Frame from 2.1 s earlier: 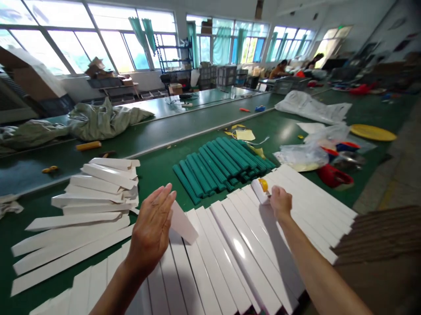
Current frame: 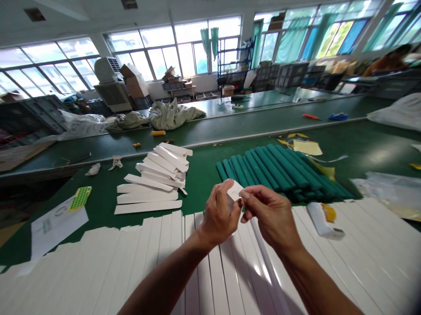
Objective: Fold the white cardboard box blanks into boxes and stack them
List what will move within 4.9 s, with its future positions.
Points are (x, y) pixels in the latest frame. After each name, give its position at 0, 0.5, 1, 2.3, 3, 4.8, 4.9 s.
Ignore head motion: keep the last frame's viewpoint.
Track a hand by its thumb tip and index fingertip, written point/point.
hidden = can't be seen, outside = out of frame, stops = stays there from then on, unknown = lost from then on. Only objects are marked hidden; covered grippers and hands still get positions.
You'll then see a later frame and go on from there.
long white cardboard box: (235, 199) (234, 201) (225, 200) (218, 185) (215, 203) (263, 219) (270, 227)
green roll: hidden hidden hidden hidden (233, 177) hidden (307, 167)
left hand: (236, 202)/(234, 183) (236, 206)/(240, 189) (233, 195)/(219, 181) (204, 153)/(207, 151) (217, 186)/(207, 173) (270, 217)/(254, 190) (273, 219)/(255, 191)
right hand: (242, 194)/(243, 197) (239, 193)/(249, 197) (222, 220)/(227, 215) (214, 205)/(213, 190) (234, 193)/(237, 188) unknown

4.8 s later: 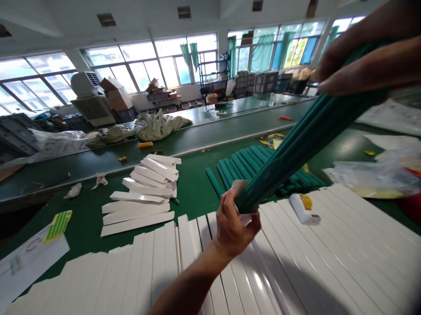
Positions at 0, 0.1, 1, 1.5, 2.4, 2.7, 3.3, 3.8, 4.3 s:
long white cardboard box: (245, 214) (251, 220) (227, 206) (223, 211) (222, 211) (221, 210) (217, 204) (219, 209) (216, 216)
left hand: (252, 211)/(234, 189) (254, 213)/(234, 189) (226, 197)/(229, 187) (218, 201)/(221, 186) (218, 195)/(225, 186) (217, 195)/(223, 186) (217, 199)/(221, 181) (216, 193)/(221, 178) (215, 200)/(222, 181)

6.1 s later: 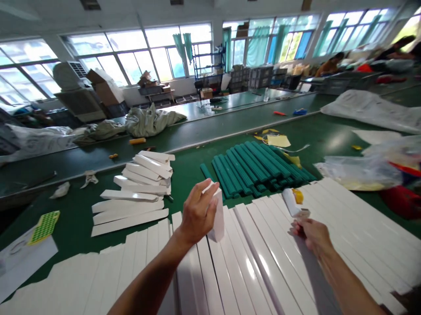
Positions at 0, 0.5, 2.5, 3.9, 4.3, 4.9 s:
long white cardboard box: (216, 215) (225, 202) (233, 236) hidden hidden hidden
long white cardboard box: (128, 212) (128, 212) (128, 212) (189, 190) (194, 191) (211, 202)
green roll: (207, 176) (207, 176) (207, 176) (207, 176) (212, 184) (273, 104)
left hand: (215, 200)/(220, 186) (227, 202)/(220, 179) (152, 219)/(151, 212) (192, 178)/(185, 176) (202, 186)/(195, 177) (222, 196)/(207, 181)

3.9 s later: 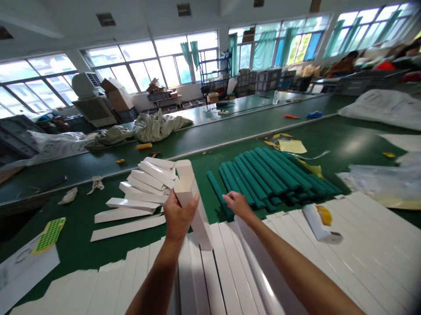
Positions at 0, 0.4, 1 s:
long white cardboard box: (194, 208) (202, 210) (222, 223)
green roll: (220, 194) (219, 196) (334, 113)
left hand: (198, 194)/(189, 191) (210, 204)/(201, 191) (234, 219)/(216, 198)
right hand: (223, 198)/(224, 200) (212, 186)/(215, 191) (234, 200)/(232, 179)

